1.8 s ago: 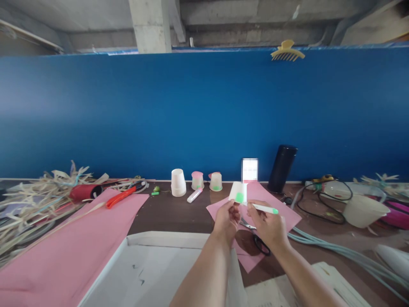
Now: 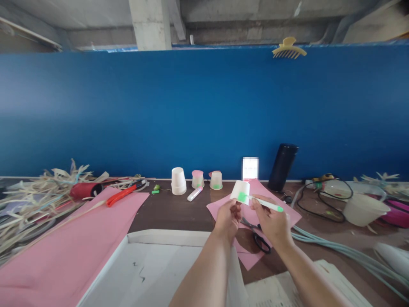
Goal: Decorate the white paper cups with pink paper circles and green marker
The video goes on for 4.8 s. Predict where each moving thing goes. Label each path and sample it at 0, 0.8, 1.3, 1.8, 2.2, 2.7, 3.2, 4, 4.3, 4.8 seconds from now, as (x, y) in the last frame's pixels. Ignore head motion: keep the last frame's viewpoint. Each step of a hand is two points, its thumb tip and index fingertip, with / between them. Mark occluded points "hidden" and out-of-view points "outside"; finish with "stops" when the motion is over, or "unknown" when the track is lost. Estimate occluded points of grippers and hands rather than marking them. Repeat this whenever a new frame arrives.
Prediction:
white paper cup with green markings: (241, 192) (240, 192) (240, 192) (238, 191) (237, 190) (235, 185) (242, 186) (246, 186) (244, 187) (240, 189)

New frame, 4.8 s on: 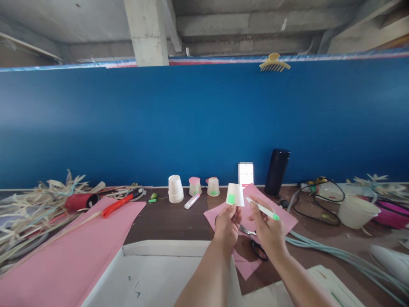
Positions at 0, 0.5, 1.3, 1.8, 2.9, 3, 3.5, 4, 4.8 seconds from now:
right hand: (253, 205)/(251, 198) (247, 210)/(246, 205) stops

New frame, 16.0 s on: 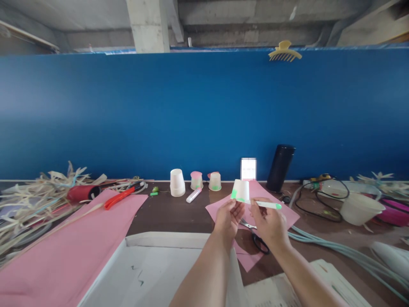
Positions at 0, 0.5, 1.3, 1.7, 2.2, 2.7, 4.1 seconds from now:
white paper cup with green markings: (241, 191) (241, 191) (241, 191) (241, 191) (237, 189) (233, 183) (240, 189)

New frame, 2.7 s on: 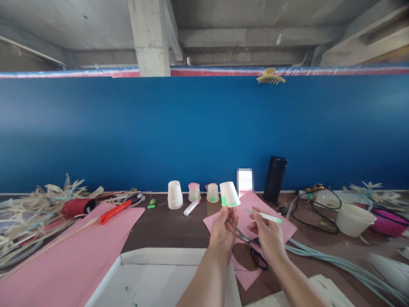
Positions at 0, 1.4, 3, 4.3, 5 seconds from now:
white paper cup with green markings: (229, 194) (237, 201) (251, 203) (239, 209) (235, 211)
green marker with white barrel: (265, 216) (259, 218) (275, 221) hidden (265, 218)
left hand: (227, 209)/(227, 207) (232, 210)/(234, 210) (242, 214)/(245, 211) (227, 208)/(237, 209) (226, 210)/(230, 209)
right hand: (255, 210)/(253, 207) (248, 216)/(245, 211) (259, 213)/(263, 212) unknown

